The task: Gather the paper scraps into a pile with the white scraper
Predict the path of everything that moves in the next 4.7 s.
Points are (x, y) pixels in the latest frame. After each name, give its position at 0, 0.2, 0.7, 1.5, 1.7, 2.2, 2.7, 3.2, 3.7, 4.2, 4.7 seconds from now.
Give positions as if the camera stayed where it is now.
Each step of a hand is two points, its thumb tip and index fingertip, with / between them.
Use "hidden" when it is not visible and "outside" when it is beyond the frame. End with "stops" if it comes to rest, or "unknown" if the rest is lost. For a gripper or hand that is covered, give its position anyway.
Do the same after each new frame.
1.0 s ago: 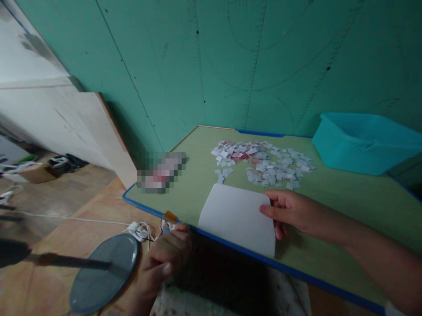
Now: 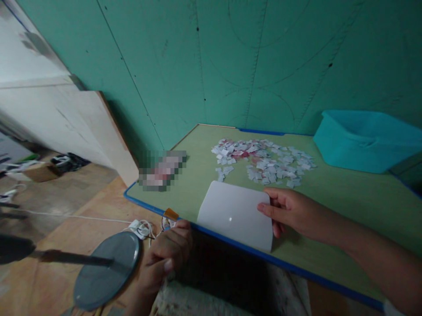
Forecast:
white plastic scraper: (236, 215) (238, 218) (244, 229) (243, 235) (243, 234) (243, 233) (275, 184) (299, 147) (277, 175) (277, 175) (259, 186)
right hand: (254, 209)/(259, 215) (259, 211)/(265, 218) (264, 223)/(281, 232) (274, 230)/(285, 242) (275, 228)/(283, 238) (275, 227)/(282, 234) unknown

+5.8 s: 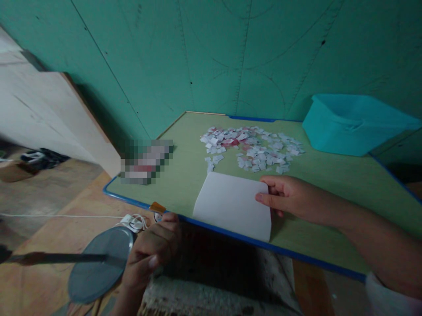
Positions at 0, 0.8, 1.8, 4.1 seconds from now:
white plastic scraper: (233, 205) (272, 141) (297, 158) (284, 155)
pile of paper scraps: (251, 147) (251, 147) (239, 144) (236, 142)
right hand: (254, 200)/(258, 202) (296, 142)/(295, 145) (318, 143)/(318, 148) (305, 149)/(302, 154)

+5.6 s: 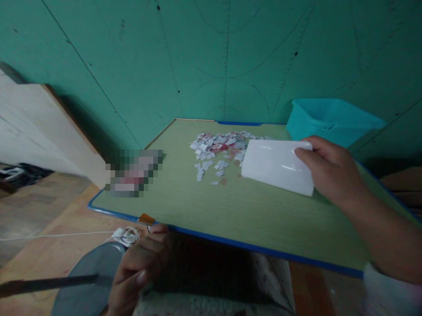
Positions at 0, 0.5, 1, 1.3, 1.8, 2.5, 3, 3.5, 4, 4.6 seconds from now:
white plastic scraper: (278, 165) (277, 174) (257, 171) (261, 169) (262, 167) (235, 201) (230, 207) (230, 208) (228, 210) (225, 215)
right hand: (295, 150)/(298, 158) (289, 154)/(292, 162) (275, 160)/(276, 166) (276, 156)/(275, 159) (279, 159)/(277, 162) (252, 189)/(254, 196) (248, 197)/(251, 201) (249, 195)/(248, 199) (247, 197)/(251, 204) (246, 201)/(247, 208)

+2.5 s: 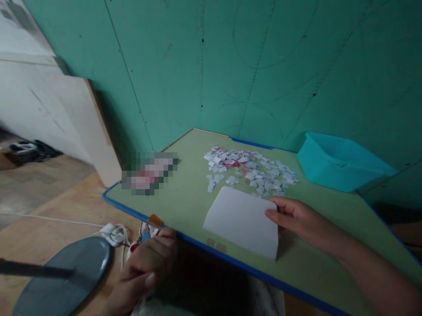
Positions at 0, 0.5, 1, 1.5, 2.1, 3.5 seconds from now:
white plastic scraper: (243, 220) (238, 226) (239, 226) (237, 228) (233, 233) (280, 184)
left hand: (156, 278)/(156, 288) (159, 281)/(147, 289) (160, 279)/(151, 291) (157, 278)/(152, 290) (156, 283)/(151, 292) (170, 280)/(162, 290)
right hand: (263, 212)/(262, 218) (259, 219)/(260, 223) (261, 217)/(257, 221) (258, 218)/(260, 227) (256, 222)/(255, 229) (300, 185)/(294, 181)

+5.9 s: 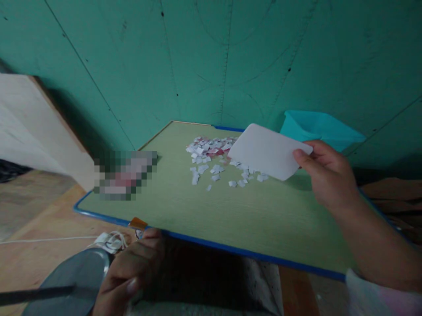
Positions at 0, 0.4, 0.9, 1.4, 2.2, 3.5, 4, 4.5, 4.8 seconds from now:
white plastic scraper: (270, 151) (259, 166) (268, 166) (261, 168) (274, 147) (255, 168) (257, 171) (262, 171) (261, 162)
pile of paper scraps: (220, 158) (221, 156) (217, 156) (217, 156) (217, 156) (215, 154) (214, 152) (217, 151) (217, 151)
right hand: (293, 151)/(292, 154) (278, 162)/(277, 165) (284, 159)/(284, 162) (280, 160)/(280, 164) (296, 145)/(295, 150) (266, 160)/(268, 165) (272, 159)/(273, 164) (275, 164)/(279, 170) (274, 156)/(275, 159)

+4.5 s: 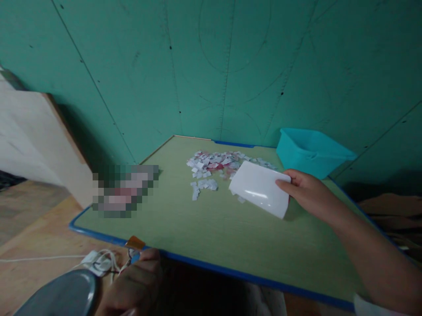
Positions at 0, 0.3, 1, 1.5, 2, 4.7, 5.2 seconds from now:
white plastic scraper: (261, 188) (260, 179) (254, 189) (237, 211) (233, 217) (246, 179) (251, 184)
pile of paper scraps: (219, 166) (219, 166) (219, 166) (219, 166) (219, 166) (229, 169) (221, 171)
right hand: (274, 181)/(278, 187) (273, 173)/(274, 176) (267, 179)/(269, 183) (254, 202)/(258, 205) (249, 208)/(255, 213) (264, 180)/(258, 177) (268, 185)/(263, 182)

